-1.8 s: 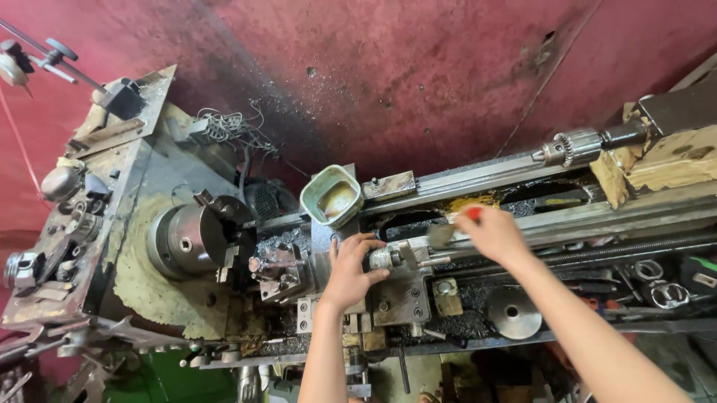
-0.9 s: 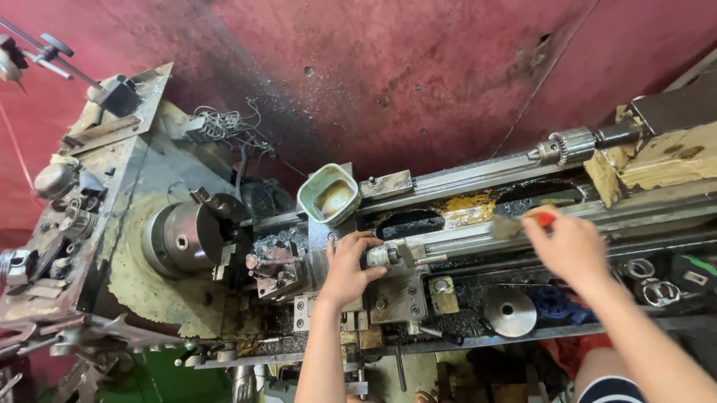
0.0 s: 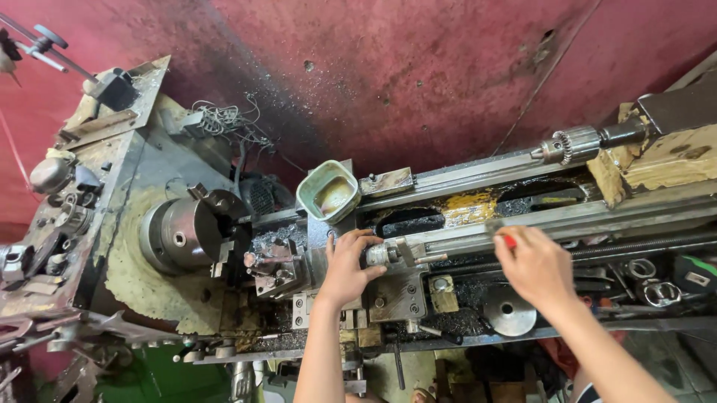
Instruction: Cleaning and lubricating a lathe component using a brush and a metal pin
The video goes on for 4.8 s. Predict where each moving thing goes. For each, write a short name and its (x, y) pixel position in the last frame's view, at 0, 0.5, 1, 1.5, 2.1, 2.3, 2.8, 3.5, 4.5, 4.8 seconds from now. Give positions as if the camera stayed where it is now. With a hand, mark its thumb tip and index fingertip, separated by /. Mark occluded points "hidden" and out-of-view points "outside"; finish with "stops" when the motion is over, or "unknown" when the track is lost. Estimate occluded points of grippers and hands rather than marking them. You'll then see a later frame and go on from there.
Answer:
red-handled brush: (502, 234) (591, 213) (447, 235) (410, 224) (488, 220) (467, 235) (510, 220) (587, 199) (602, 210) (494, 231)
right hand: (497, 238)/(499, 236) (590, 211)/(597, 212) (444, 231)/(448, 232) (408, 226)/(407, 227) (492, 217)/(488, 219) (477, 234)/(470, 232) (515, 216)/(512, 216) (591, 202)/(592, 197) (604, 212)/(606, 208) (486, 232)/(490, 233)

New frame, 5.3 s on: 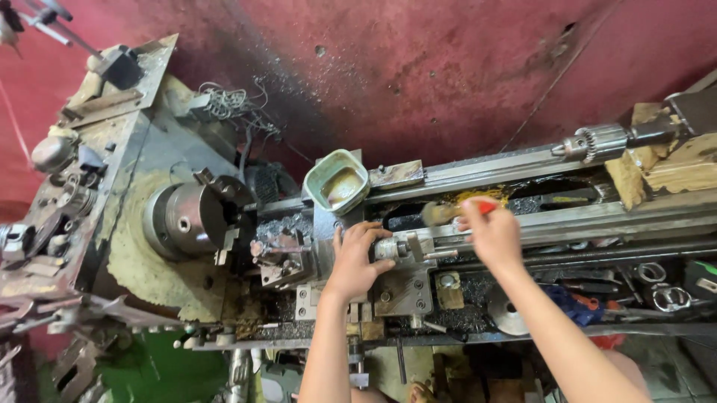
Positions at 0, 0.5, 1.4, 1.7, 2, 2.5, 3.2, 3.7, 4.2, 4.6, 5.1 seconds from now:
red-handled brush: (459, 210) (500, 221) (508, 223) (545, 213) (527, 227) (559, 222) (625, 213) (551, 231) (712, 216) (699, 248) (578, 247)
right hand: (464, 205)/(460, 208) (499, 217)/(502, 218) (512, 220)/(510, 220) (549, 211)/(548, 210) (533, 225)/(528, 227) (570, 220)/(566, 222) (624, 218)/(631, 214) (558, 234)/(552, 229) (712, 219)/(710, 213) (713, 257)/(704, 247) (580, 256)/(575, 247)

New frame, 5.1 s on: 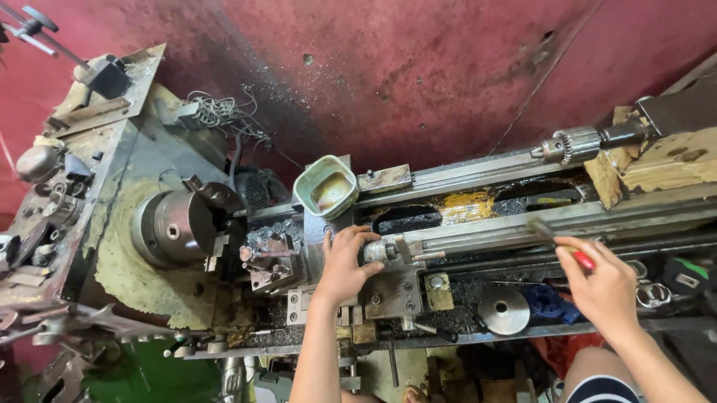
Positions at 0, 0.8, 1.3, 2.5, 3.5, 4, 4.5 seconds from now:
red-handled brush: (560, 244) (475, 271) (459, 284) (466, 256) (456, 245) stops
left hand: (382, 264)/(381, 241) (386, 264)/(377, 238) (386, 264)/(378, 240) (387, 268)/(377, 238) (401, 241)/(390, 215) (402, 237)/(399, 231) (414, 271)/(399, 230)
right hand: (562, 252)/(557, 244) (478, 277)/(472, 267) (463, 288)/(459, 281) (471, 250)/(463, 251) (464, 243)/(455, 241) stops

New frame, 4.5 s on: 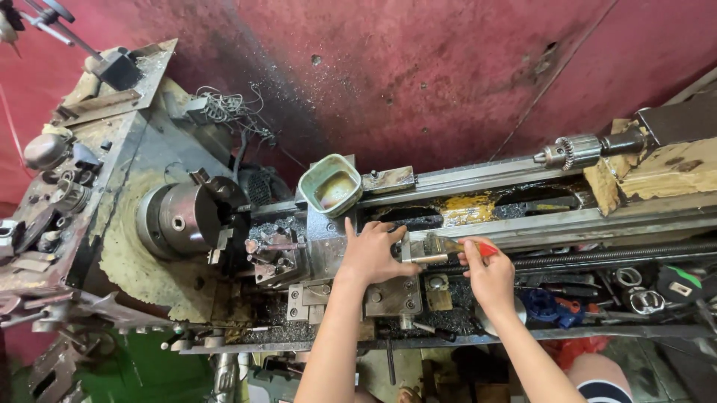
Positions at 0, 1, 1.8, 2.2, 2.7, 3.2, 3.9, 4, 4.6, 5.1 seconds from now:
red-handled brush: (460, 247) (459, 261) (459, 253) (461, 264) (451, 256) (454, 254) (464, 266) (469, 262) (467, 259) (464, 269)
metal crank handle with pin: (427, 259) (422, 241) (426, 252) stops
left hand: (420, 270)/(405, 231) (409, 257)/(404, 241) (413, 265)/(417, 247) (414, 276)/(416, 238) (420, 264)/(413, 241) stops
right hand: (469, 243)/(460, 243) (464, 262)/(457, 259) (466, 254)/(461, 252) (462, 259)/(457, 261) (457, 253)/(451, 253) (461, 251)/(454, 254) (471, 258)/(462, 264) (477, 257)/(467, 259) (471, 257)/(464, 256) (472, 262)/(463, 266)

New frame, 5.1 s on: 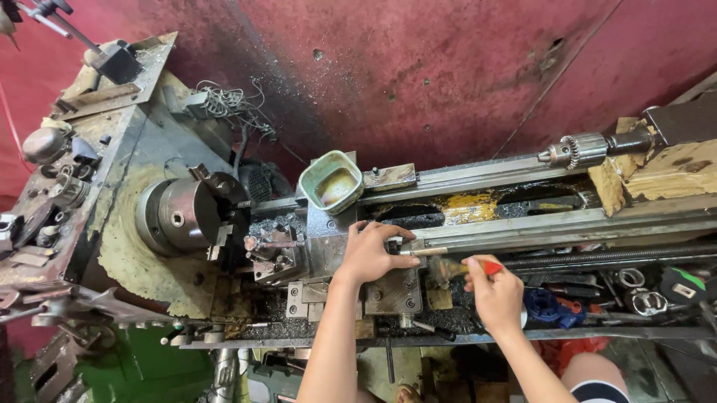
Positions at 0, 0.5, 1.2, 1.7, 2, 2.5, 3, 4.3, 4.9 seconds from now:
red-handled brush: (465, 269) (467, 269) (478, 260) (460, 274) (463, 260) (469, 268) (466, 248) stops
right hand: (473, 262)/(464, 265) (472, 263)/(464, 266) (485, 254)/(475, 256) (468, 268)/(458, 274) (469, 259)/(462, 257) (472, 258)/(465, 265) (473, 249)/(466, 246) (480, 242)/(472, 238) (473, 243)/(467, 241)

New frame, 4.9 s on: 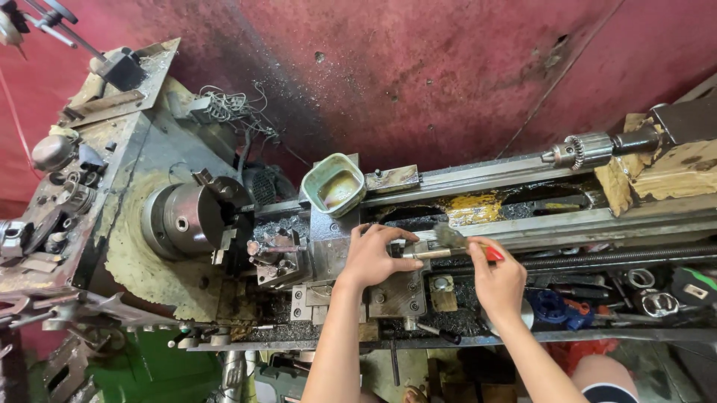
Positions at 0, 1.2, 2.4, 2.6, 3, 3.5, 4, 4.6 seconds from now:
red-handled brush: (468, 244) (455, 247) (474, 244) (481, 240) (474, 245) (561, 234) (493, 236) (500, 226)
right hand: (476, 244)/(470, 241) (462, 251)/(456, 246) (480, 243)/(474, 245) (484, 239)/(481, 238) (470, 245)/(473, 244) (567, 231)/(567, 231) (494, 232)/(494, 235) (500, 225)/(501, 224)

